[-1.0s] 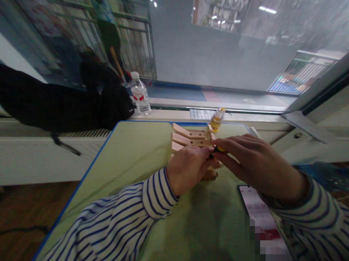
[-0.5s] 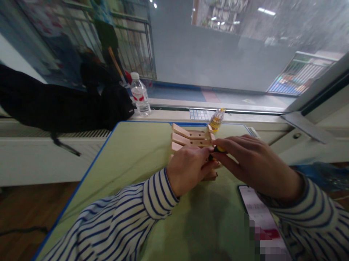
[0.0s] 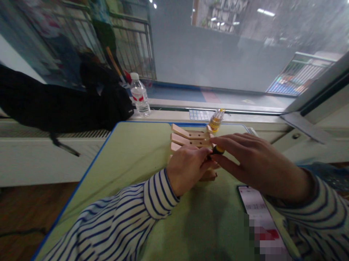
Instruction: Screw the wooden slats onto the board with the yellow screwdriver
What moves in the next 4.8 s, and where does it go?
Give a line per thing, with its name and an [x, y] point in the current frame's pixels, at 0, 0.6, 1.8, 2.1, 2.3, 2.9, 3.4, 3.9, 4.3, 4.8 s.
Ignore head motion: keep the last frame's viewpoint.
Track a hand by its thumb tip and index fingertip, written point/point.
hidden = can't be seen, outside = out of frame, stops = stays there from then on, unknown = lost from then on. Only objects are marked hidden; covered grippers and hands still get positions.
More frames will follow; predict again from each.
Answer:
left hand: [215, 161]/[211, 156] [217, 161]/[215, 156] [216, 163]/[213, 156] [216, 163]/[215, 156] [217, 163]/[215, 156] [218, 160]/[219, 155] [219, 161]/[214, 156] [218, 161]/[215, 157] [219, 160]/[216, 155] [219, 159]/[218, 154]
right hand: [216, 160]/[209, 146] [219, 156]/[213, 147] [220, 159]/[211, 146] [222, 156]/[213, 148] [222, 157]/[215, 147] [222, 155]/[216, 147] [220, 154]/[214, 144] [223, 155]/[213, 145] [223, 154]/[215, 145] [223, 154]/[217, 146]

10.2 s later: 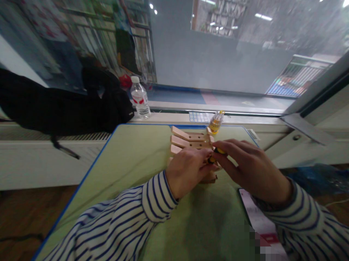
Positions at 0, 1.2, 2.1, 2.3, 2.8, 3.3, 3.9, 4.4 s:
left hand: [218, 165]/[215, 157] [214, 163]/[216, 160] [210, 165]/[207, 162] [211, 165]/[209, 162] [212, 164]/[212, 162] [216, 166]/[209, 160] [212, 165]/[206, 163] [213, 163]/[209, 163]
right hand: [217, 158]/[212, 150] [217, 159]/[212, 150] [213, 160]/[205, 149] [215, 159]/[207, 152] [217, 158]/[209, 150] [216, 158]/[209, 150] [214, 159]/[206, 154] [214, 158]/[206, 150]

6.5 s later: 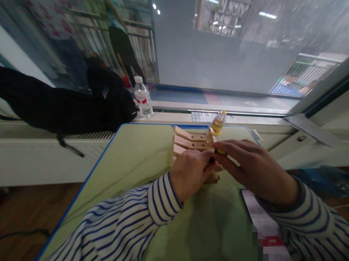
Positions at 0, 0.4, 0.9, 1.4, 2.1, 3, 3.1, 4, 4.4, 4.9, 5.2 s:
right hand: [218, 158]/[213, 154] [215, 159]/[206, 148] [217, 158]/[209, 152] [218, 158]/[214, 155] [217, 159]/[208, 147] [218, 159]/[214, 151] [218, 159]/[214, 151] [217, 159]/[213, 155] [218, 160]/[215, 152] [218, 158]/[216, 150] [215, 161]/[208, 144]

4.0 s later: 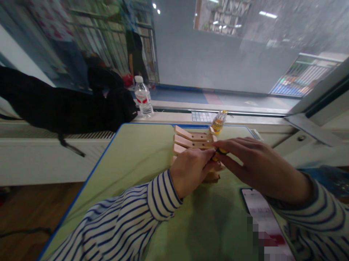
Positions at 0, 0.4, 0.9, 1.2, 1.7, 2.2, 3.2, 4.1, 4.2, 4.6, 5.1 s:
left hand: [219, 162]/[217, 159] [218, 161]/[219, 158] [221, 163]/[220, 157] [216, 163]/[214, 159] [216, 163]/[216, 160] [217, 160]/[223, 158] [215, 164]/[216, 158] [218, 162]/[225, 155] [219, 164]/[224, 155] [216, 162]/[216, 157] [217, 161]/[219, 157]
right hand: [221, 157]/[216, 153] [221, 157]/[218, 150] [221, 155]/[219, 148] [219, 159]/[211, 141] [221, 156]/[215, 154] [223, 156]/[218, 147] [224, 158]/[213, 150] [225, 156]/[218, 147] [225, 156]/[218, 147] [221, 159]/[212, 139] [223, 157]/[214, 147]

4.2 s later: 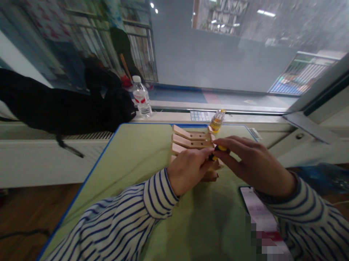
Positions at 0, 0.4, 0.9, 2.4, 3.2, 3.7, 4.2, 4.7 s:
yellow and black screwdriver: [217, 152] [213, 151] [214, 153] [212, 154] [217, 152] [225, 152] [226, 147] [222, 145]
left hand: [214, 162]/[219, 154] [212, 161]/[211, 156] [212, 160]/[214, 156] [210, 161]/[211, 159] [214, 161]/[218, 157] [224, 161]/[217, 158] [224, 157]/[219, 154] [218, 157]/[216, 155]
right hand: [219, 155]/[213, 146] [215, 157]/[206, 138] [217, 155]/[208, 146] [218, 158]/[210, 150] [219, 156]/[214, 148] [226, 157]/[219, 148] [233, 152]/[220, 142] [227, 150]/[216, 142]

